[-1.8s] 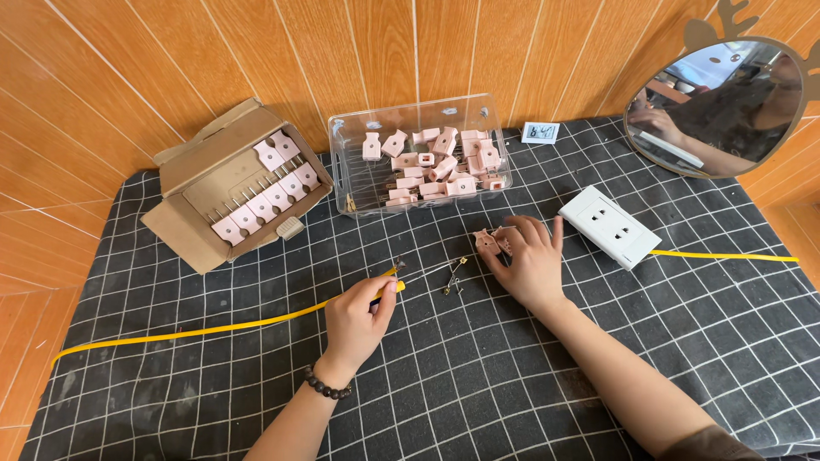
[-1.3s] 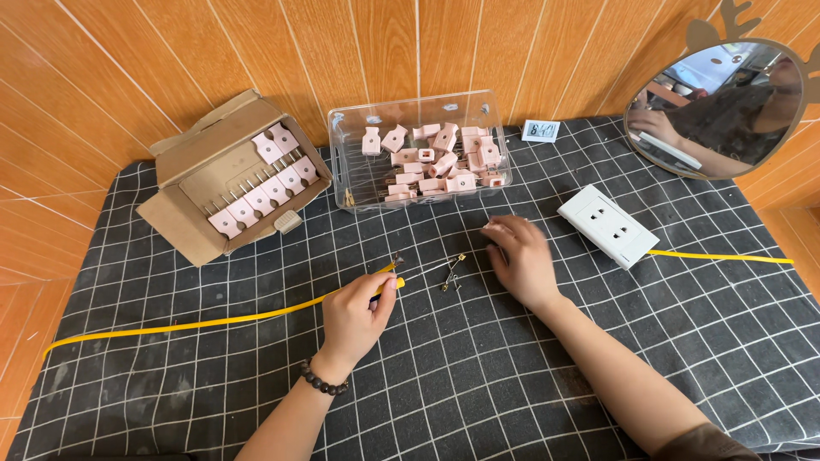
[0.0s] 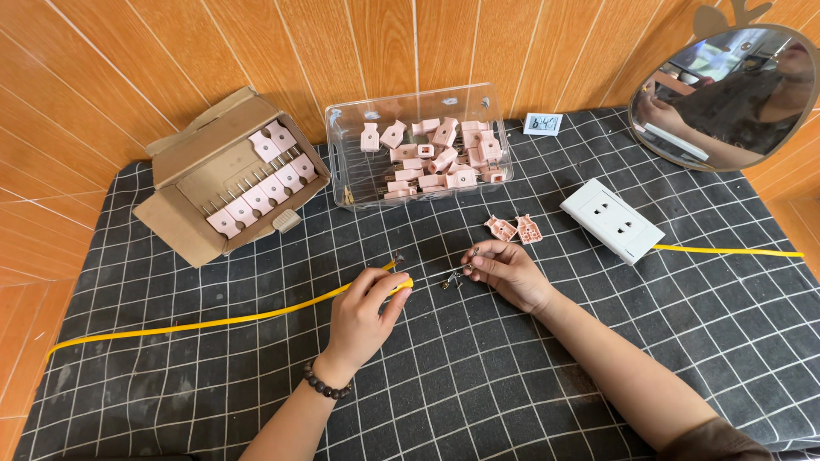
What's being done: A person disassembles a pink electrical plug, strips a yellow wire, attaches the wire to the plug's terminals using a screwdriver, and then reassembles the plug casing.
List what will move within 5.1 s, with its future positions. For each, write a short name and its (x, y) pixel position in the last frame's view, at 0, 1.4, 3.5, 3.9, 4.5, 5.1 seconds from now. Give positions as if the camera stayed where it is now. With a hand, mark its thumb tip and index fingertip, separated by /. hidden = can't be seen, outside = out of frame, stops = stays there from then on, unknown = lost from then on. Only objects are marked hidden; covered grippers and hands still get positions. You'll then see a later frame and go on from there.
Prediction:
yellow and blue screwdriver: (405, 284) (406, 279) (419, 304) stops
metal plug prong: (470, 260) (470, 255) (478, 241) stops
right hand: (473, 259)/(468, 253) (471, 259)/(470, 253) (474, 244)/(475, 239) stops

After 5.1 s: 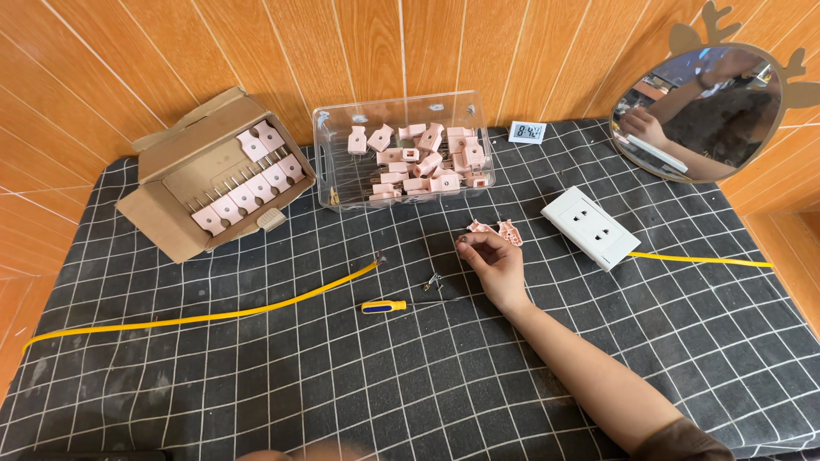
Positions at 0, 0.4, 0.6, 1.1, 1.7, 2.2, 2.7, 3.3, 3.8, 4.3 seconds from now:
yellow cable with stripped end: (211, 316) (211, 316) (209, 314) (219, 318) (221, 322) (224, 324) (227, 325) (232, 324) (234, 322) (239, 333)
metal plug prong: (461, 242) (454, 251) (453, 255) (443, 270) (439, 279) (435, 282) (436, 282) (437, 278) (435, 275) (434, 286)
left hand: (420, 337)/(444, 323) (370, 267)/(350, 246) (367, 271)/(363, 259) (403, 291)/(409, 277) (407, 306)/(417, 289) (407, 307)/(420, 290) (410, 306)/(421, 292) (414, 302)/(420, 289) (415, 302)/(416, 293) (392, 309)/(400, 292)
right hand: (459, 245)/(461, 240) (453, 252)/(452, 246) (453, 253)/(452, 247) (448, 266)/(443, 259) (441, 277)/(437, 273) (440, 275)/(435, 270) (440, 273)/(433, 268) (445, 267)/(438, 262) (439, 269)/(433, 266) (435, 278)/(431, 275)

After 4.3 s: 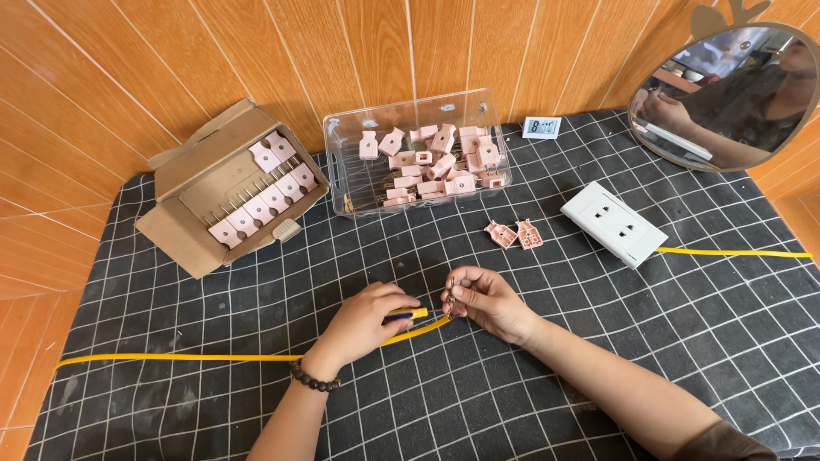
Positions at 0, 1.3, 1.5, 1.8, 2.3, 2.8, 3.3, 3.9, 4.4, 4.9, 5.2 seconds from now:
yellow and blue screwdriver: (420, 312) (404, 295) (409, 297) (406, 296) (410, 298) (397, 298) (385, 289) (371, 285) stops
yellow cable with stripped end: (256, 357) (259, 334) (259, 335) (258, 335) (255, 337) (252, 338) (250, 343) (250, 345) (257, 335) stops
metal plug prong: (451, 296) (459, 269) (459, 268) (459, 269) (457, 272) (454, 274) (452, 275) (455, 272) (452, 251) (458, 259) (452, 269)
metal plug prong: (447, 291) (447, 291) (447, 291) (447, 291) (447, 291) (447, 291) (447, 291) (447, 291) (447, 291) (463, 267) (472, 254)
left hand: (409, 321)/(416, 303) (405, 299)/(404, 294) (410, 305)/(411, 291) (404, 302)/(408, 287) (407, 302)/(418, 290) (400, 299)/(403, 280) (384, 293)/(390, 280) (417, 311)/(422, 298) (414, 299)/(424, 283) (415, 299)/(423, 286) (412, 302)/(415, 291)
right hand: (452, 288)/(447, 285) (460, 266)/(459, 263) (462, 263)/(460, 261) (461, 265)/(459, 262) (458, 269)/(457, 264) (456, 271)/(455, 266) (454, 270)/(452, 266) (462, 263)/(457, 261) (464, 271)/(460, 260) (452, 286)/(451, 276) (469, 257)/(470, 246)

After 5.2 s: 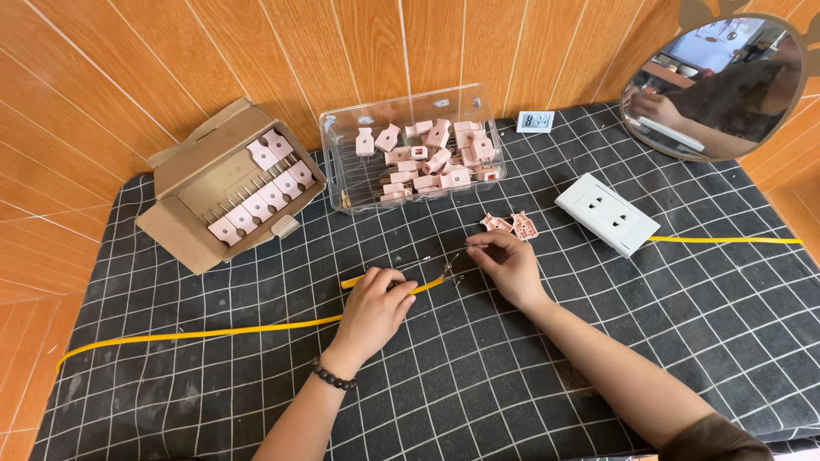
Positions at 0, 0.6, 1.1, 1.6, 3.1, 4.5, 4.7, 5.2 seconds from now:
yellow and blue screwdriver: (359, 280) (373, 263) (394, 272) (398, 276) (407, 287) (407, 285) (408, 280) (350, 257)
yellow cable with stripped end: (256, 329) (239, 337) stops
metal plug prong: (448, 262) (411, 273) stops
metal plug prong: (469, 248) (469, 245) (470, 246) (471, 251) (470, 267) (470, 264) stops
left hand: (410, 297)/(414, 286) (365, 274)/(374, 256) (394, 279)/(395, 263) (399, 283)/(401, 270) (402, 293)/(408, 282) (403, 283)/(408, 277) (405, 283)/(412, 270) (352, 261)/(345, 249)
right hand: (465, 251)/(466, 241) (468, 251)/(468, 238) (477, 244)/(469, 238) (475, 254)/(468, 244) (469, 262)/(472, 265) (468, 261)/(471, 264) (470, 258)/(472, 263) (464, 258)/(463, 258)

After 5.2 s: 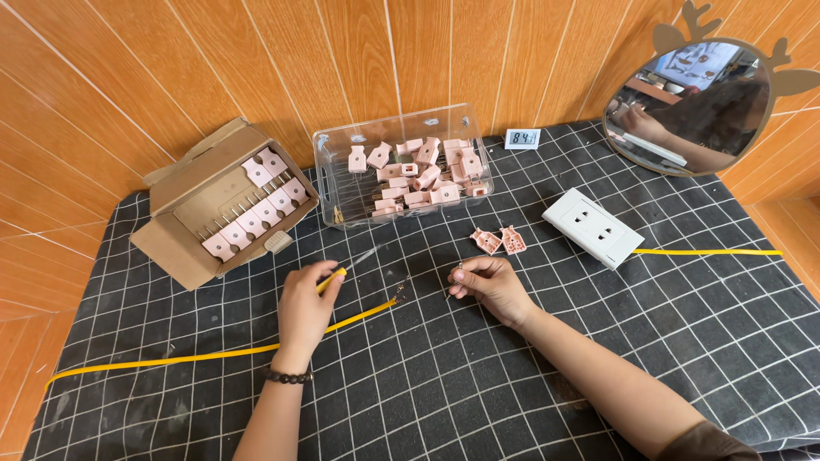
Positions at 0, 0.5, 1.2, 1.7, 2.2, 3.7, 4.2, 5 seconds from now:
yellow cable with stripped end: (228, 353) (229, 354) (239, 345) (244, 351) (242, 356) (235, 354) (239, 354) (233, 358)
metal plug prong: (400, 288) (402, 291) (401, 250) (430, 266) (435, 273) (435, 280) (431, 277) (416, 284)
metal plug prong: (454, 279) (451, 280) (448, 282) (445, 281) (439, 286) (432, 298) (436, 297) (426, 306)
left hand: (342, 277)/(336, 265) (376, 325)/(379, 312) (391, 297)/(391, 279) (413, 312)/(422, 288) (414, 317)/(426, 294) (414, 316)/(424, 302) (412, 314)/(425, 295) (413, 313)/(416, 307)
right hand: (453, 273)/(452, 274) (453, 272)/(450, 268) (452, 273)/(449, 269) (450, 282)/(448, 274) (443, 292)/(441, 286) (438, 309)/(440, 306) (440, 298)/(444, 295) (435, 307)/(431, 302)

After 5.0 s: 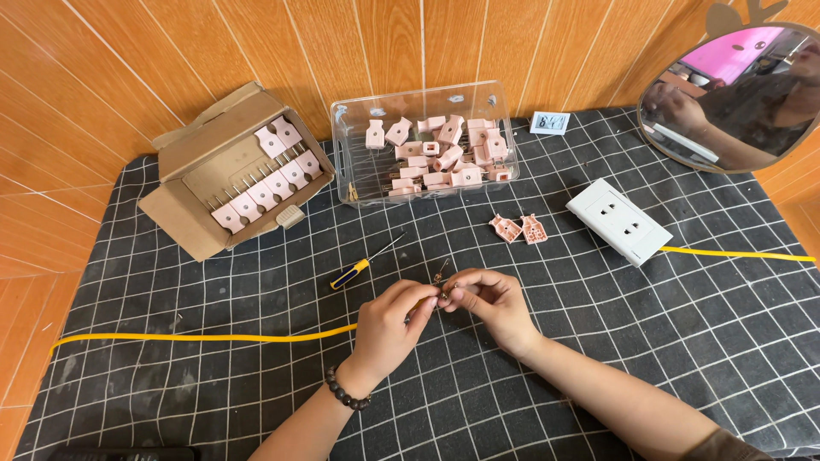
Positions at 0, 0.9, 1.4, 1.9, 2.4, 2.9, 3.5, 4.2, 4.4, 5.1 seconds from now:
yellow and blue screwdriver: (363, 264) (363, 264) (363, 264) (363, 264) (363, 264) (370, 263) (387, 289) (389, 289) (406, 301) (408, 304)
left hand: (432, 299)/(435, 293) (437, 303)/(437, 299) (436, 302)/(438, 299) (436, 301)/(436, 296) (423, 293)/(420, 277) (364, 266)/(367, 256) (383, 285)/(385, 286) (398, 299)/(404, 284) (415, 306)/(415, 300) (422, 310)/(420, 304)
right hand: (455, 295)/(451, 289) (451, 315)/(451, 311) (449, 310)/(451, 305) (447, 302)/(446, 292) (449, 291)/(448, 283) (452, 281)/(448, 273) (455, 278)/(451, 266) (453, 280)/(450, 268) (454, 282)/(450, 271) (451, 288)/(453, 276)

